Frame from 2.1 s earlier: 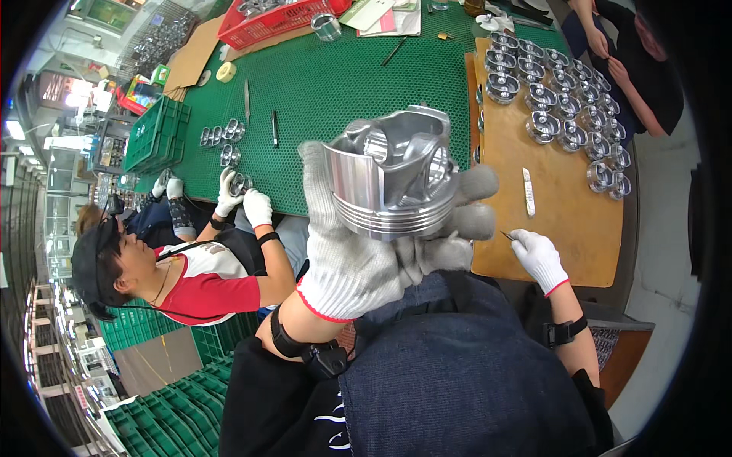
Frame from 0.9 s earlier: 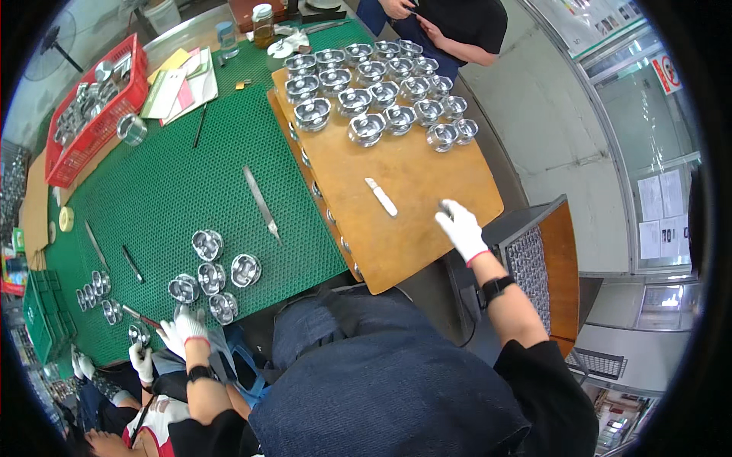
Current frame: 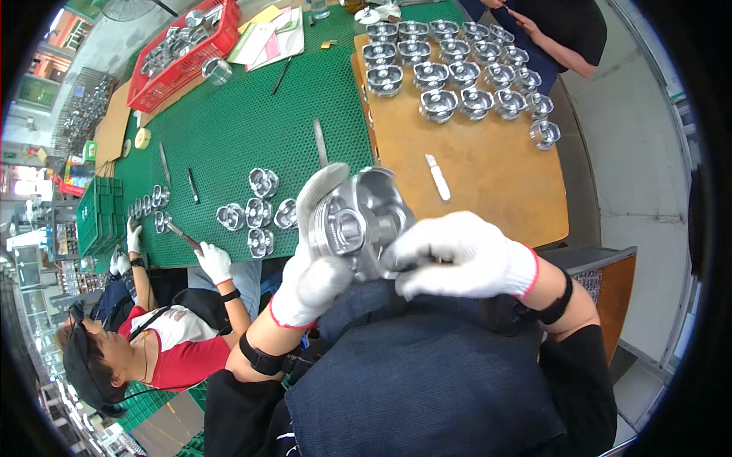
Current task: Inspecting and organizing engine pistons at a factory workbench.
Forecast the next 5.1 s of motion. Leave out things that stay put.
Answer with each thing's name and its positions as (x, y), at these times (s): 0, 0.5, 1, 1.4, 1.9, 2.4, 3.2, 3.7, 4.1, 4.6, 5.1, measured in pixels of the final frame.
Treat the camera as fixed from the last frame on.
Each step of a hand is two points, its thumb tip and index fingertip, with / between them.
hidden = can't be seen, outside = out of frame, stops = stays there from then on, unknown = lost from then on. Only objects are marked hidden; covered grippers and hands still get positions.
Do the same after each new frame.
silver engine piston: (360, 225) (301, 284) (252, 265) (318, 276) (285, 233) (219, 215) (206, 255) (187, 229) (235, 226) (247, 207) (232, 217)
small metal deburring blade: hidden hidden (378, 187) (408, 208) (423, 219) (431, 224) (438, 223) hidden hidden hidden hidden
left hand: (338, 258)/(332, 175) (337, 334)/(295, 211) (197, 266)/(239, 194) (335, 317)/(291, 220) (241, 256)/(250, 185) (174, 225)/(259, 174) (284, 273)/(158, 235) (171, 237)/(196, 200) (225, 226)/(231, 219) (240, 214)/(237, 212) (267, 263)/(263, 257)
right hand: (421, 272)/(398, 248) (389, 260)/(373, 247) (399, 218)/(362, 185) (380, 265)/(379, 253) (403, 220)/(382, 194) (438, 231)/(435, 225) (444, 229)/(439, 221) (453, 220)/(448, 217) (446, 222)/(448, 214) (443, 219)/(447, 212) (444, 233)/(442, 231)

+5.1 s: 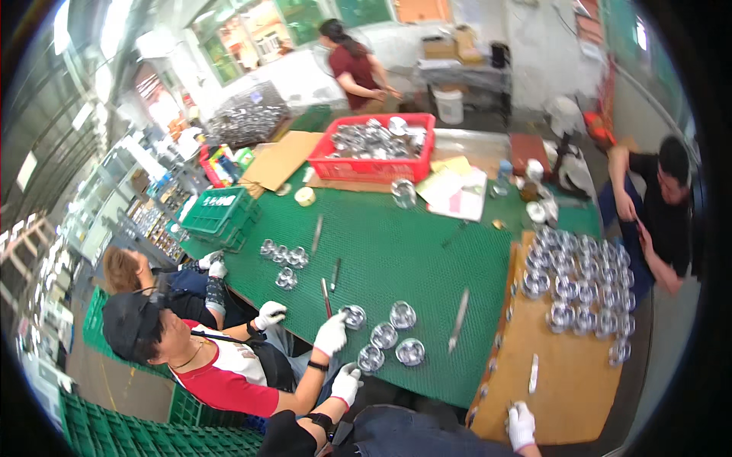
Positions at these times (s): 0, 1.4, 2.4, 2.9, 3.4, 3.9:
silver engine piston: (619, 352) (519, 373) (388, 362) (427, 401) (400, 378) (425, 389)
left hand: (359, 369)/(357, 362) (504, 387)/(509, 349) (362, 374)/(401, 347) outside/(440, 355) (387, 411)/(394, 334) (444, 444)/(435, 349)
right hand: (512, 409)/(511, 408) (538, 388)/(537, 385) (551, 339)/(541, 307) (489, 405)/(476, 394) (513, 387)/(500, 362) (490, 395)/(478, 377)

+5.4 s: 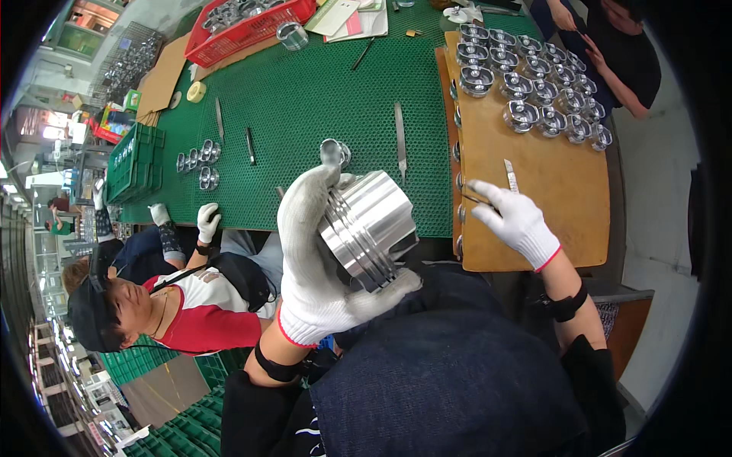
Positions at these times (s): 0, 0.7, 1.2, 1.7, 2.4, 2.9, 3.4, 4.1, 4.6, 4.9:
silver engine piston: (366, 228) (293, 231) (276, 267) (276, 305) (215, 243) (280, 227) (286, 210) (313, 245) (342, 187) (234, 15)
black marker pen: (249, 146) (249, 146) (249, 146) (249, 146) (307, 214) (390, 269) (526, 262) (470, 261) (497, 221) (512, 249)
small metal deburring blade: (474, 197) (433, 200) (359, 119) (256, 162) (294, 159) (437, 308) (609, 360) (590, 358) (591, 272) (585, 234)
left hand: (412, 282)/(316, 178) (313, 249)/(265, 200) (252, 265)/(279, 253) (273, 318)/(277, 288) (193, 257)/(227, 223) (212, 205)/(318, 196) (324, 258)/(268, 161) (342, 284)/(268, 205) (313, 167)/(336, 175) (205, 44)/(236, 33)
right hand: (478, 208)/(474, 185) (431, 209)/(430, 194) (356, 132)/(365, 121) (259, 168)/(262, 160) (291, 186)/(294, 187) (407, 275)/(384, 263) (548, 299)/(562, 293) (532, 299)/(544, 263) (533, 241)/(529, 220) (540, 271)/(538, 255)

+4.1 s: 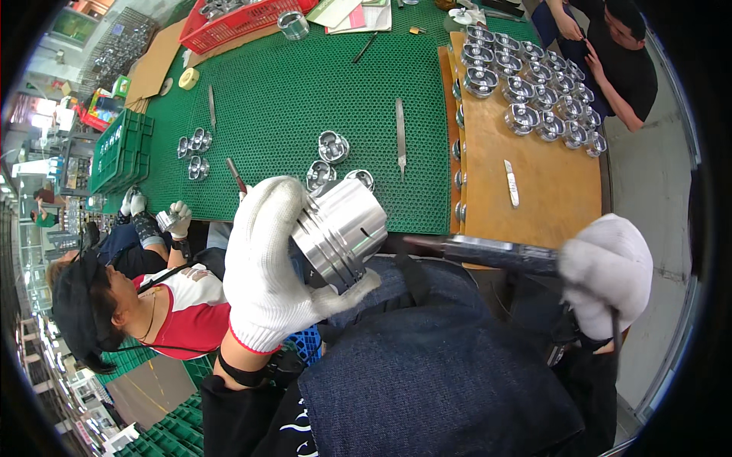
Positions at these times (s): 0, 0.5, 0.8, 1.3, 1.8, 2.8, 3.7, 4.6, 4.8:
silver engine piston: (339, 232) (348, 175) outside hidden hidden hidden hidden hidden hidden
silver engine piston: (520, 119) (520, 119) (520, 119) (520, 119) (520, 119) (521, 115) (466, 199) (423, 226) (442, 259)
black marker pen: (492, 254) (505, 218) (516, 245) (489, 183) (437, 209) (381, 109) stops
small metal deburring blade: (616, 337) (610, 263) (601, 231) (587, 191) (529, 196) hidden (501, 228) (575, 210) hidden
left hand: (361, 275)/(297, 184) (320, 152)/(343, 163) (216, 17)/(249, 8) (309, 113)/(332, 50) (392, 177)/(400, 126) (356, 248)/(349, 235) (440, 250)/(405, 138) (356, 209)/(432, 178) (448, 298)/(402, 175)
right hand: (565, 286)/(575, 253) (541, 238)/(537, 218) (544, 268)/(542, 252) (548, 191)/(534, 167) (501, 204)/(473, 195) (500, 124)/(506, 121) (509, 240)/(504, 222) (558, 236)/(542, 210) (556, 248)/(525, 224)

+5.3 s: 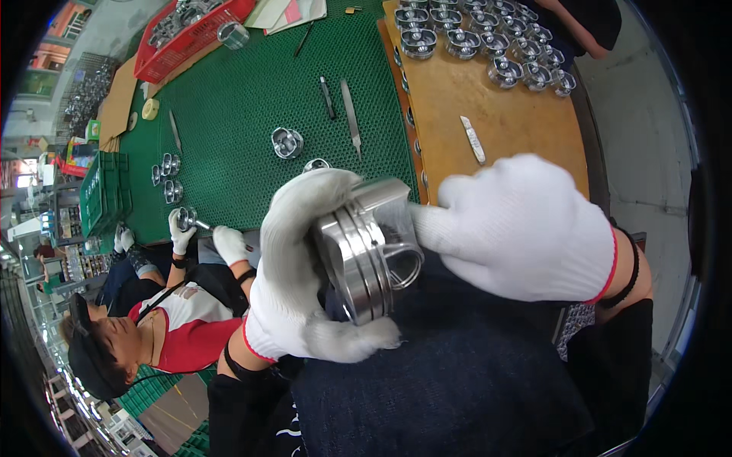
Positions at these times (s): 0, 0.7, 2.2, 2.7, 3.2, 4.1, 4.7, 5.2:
silver engine piston: (366, 249) (348, 202) (251, 188) stops
silver engine piston: (504, 72) (504, 72) (504, 72) (504, 72) (514, 96) (514, 239) (269, 271) (284, 283)
silver engine piston: (536, 75) (536, 75) (536, 75) (524, 74) (517, 74) (531, 150) (521, 131) (521, 131)
small metal deburring blade: hidden hidden hidden hidden hidden hidden (410, 169) (441, 238)
left hand: (393, 340)/(323, 172) (390, 298)/(315, 141) (243, 226)/(233, 211) (425, 365)/(411, 349) (454, 319)/(438, 288) (422, 307)/(420, 275) (324, 310)/(224, 215) (323, 296)/(200, 259)
right hand: (455, 230)/(429, 217) (448, 176)/(416, 166) (500, 174)/(500, 163) (510, 68)/(515, 68) (511, 86)/(506, 75) (514, 172)/(504, 157) (382, 203)/(371, 157) (461, 250)/(444, 230)

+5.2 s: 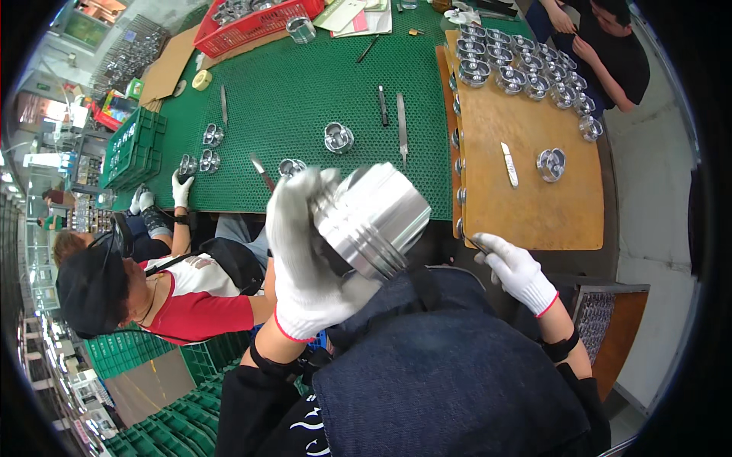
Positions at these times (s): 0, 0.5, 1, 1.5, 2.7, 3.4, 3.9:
silver engine piston: (372, 219) (390, 176) (463, 243) (454, 242) (434, 207) (295, 174) (324, 164)
small metal deburring blade: (477, 243) hidden hidden hidden hidden (523, 224) hidden
left hand: (384, 259)/(295, 173) (291, 173)/(423, 152) (478, 318)/(411, 161) (458, 326)/(415, 180) (453, 280)/(407, 162) (302, 179)/(300, 171) (330, 199)/(324, 190)
right hand: (494, 256)/(480, 237) (546, 235)/(534, 228) (532, 231)/(499, 215) (498, 258)/(469, 237) (473, 229)/(447, 209) (526, 239)/(528, 223) (543, 181)/(548, 179)

